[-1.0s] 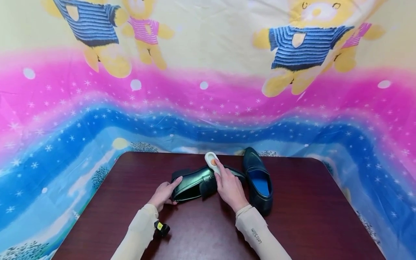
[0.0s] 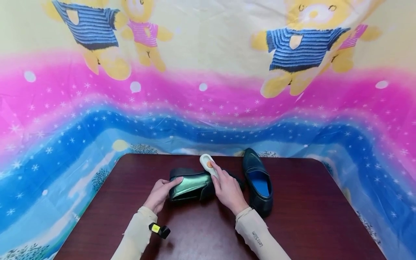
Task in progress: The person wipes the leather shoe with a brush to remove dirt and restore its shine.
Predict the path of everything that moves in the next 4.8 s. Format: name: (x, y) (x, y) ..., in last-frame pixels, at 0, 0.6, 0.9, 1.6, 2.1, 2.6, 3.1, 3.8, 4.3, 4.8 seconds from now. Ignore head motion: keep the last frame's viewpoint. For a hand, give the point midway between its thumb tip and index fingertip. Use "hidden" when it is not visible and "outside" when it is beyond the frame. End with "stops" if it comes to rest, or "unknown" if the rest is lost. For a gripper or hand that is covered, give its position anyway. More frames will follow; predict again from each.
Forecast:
black leather loafer: (200, 185) (200, 184) (196, 176) (196, 172) (195, 176) (195, 174) (193, 178) (194, 174) stops
white shoe brush: (214, 173) (215, 174) (216, 174) (188, 181) (219, 171) (185, 188) (212, 174) (185, 191) (201, 184) (185, 186)
left hand: (179, 184) (177, 176) (172, 171) (170, 173) (170, 176) stops
right hand: (213, 170) (213, 171) (214, 171) (187, 181) (216, 168) (185, 187) (211, 172) (185, 192) (201, 184) (185, 186)

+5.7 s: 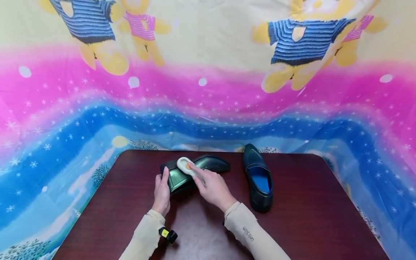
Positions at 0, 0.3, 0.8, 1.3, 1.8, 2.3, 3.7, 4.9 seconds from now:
white shoe brush: (194, 173) (199, 171) (205, 167) (214, 167) (201, 171) (213, 163) (196, 174) (194, 170)
left hand: (169, 171) (168, 172) (169, 173) (170, 173) (171, 173) (169, 173) (176, 177) (171, 179)
right hand: (194, 170) (198, 168) (204, 166) (212, 165) (201, 169) (211, 161) (194, 174) (193, 168)

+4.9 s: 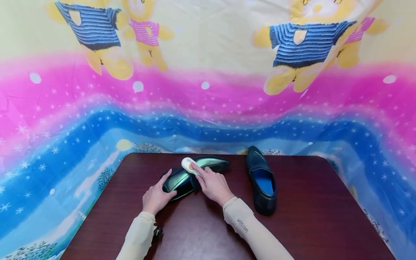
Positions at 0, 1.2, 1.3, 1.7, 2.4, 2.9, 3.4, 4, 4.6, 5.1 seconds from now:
white shoe brush: (197, 172) (200, 167) (203, 166) (220, 163) (207, 165) (223, 162) (208, 162) (220, 162) (215, 166) (224, 164)
right hand: (196, 170) (198, 165) (201, 163) (218, 158) (207, 163) (222, 160) (207, 159) (219, 158) (214, 163) (223, 162)

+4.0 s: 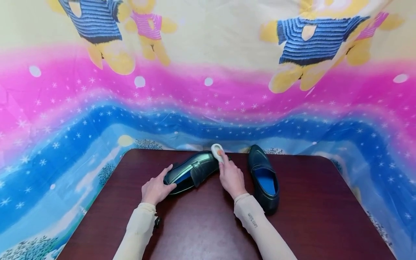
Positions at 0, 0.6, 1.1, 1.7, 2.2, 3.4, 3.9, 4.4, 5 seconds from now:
white shoe brush: (222, 160) (217, 164) (226, 163) (215, 160) (229, 161) (224, 159) (211, 159) (230, 160) (221, 161)
right hand: (221, 157) (216, 162) (225, 160) (214, 158) (227, 158) (224, 156) (211, 155) (228, 157) (221, 158)

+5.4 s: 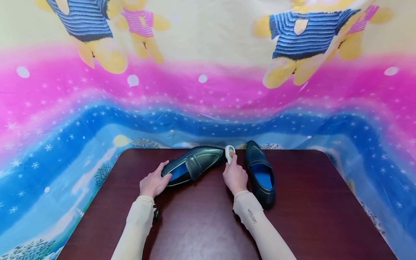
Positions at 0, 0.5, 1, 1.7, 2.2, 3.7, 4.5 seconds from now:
white shoe brush: (231, 162) (205, 158) (232, 159) (187, 170) (200, 164) (221, 162) (220, 163)
left hand: (171, 167) (171, 169) (171, 170) (173, 179) (173, 180) (173, 178) (171, 173)
right hand: (232, 158) (204, 154) (230, 156) (185, 168) (198, 162) (220, 159) (221, 163)

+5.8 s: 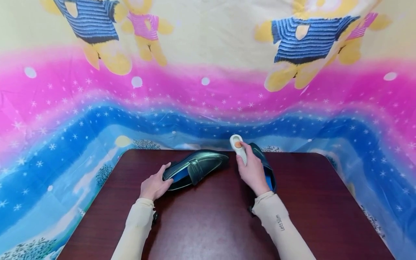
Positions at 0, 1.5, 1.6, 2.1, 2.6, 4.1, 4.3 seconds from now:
white shoe brush: (242, 153) (299, 165) (303, 168) (301, 170) (301, 171) (302, 175) (302, 175)
right hand: (241, 149) (303, 165) (306, 166) (305, 172) (305, 175) (218, 172) (197, 178)

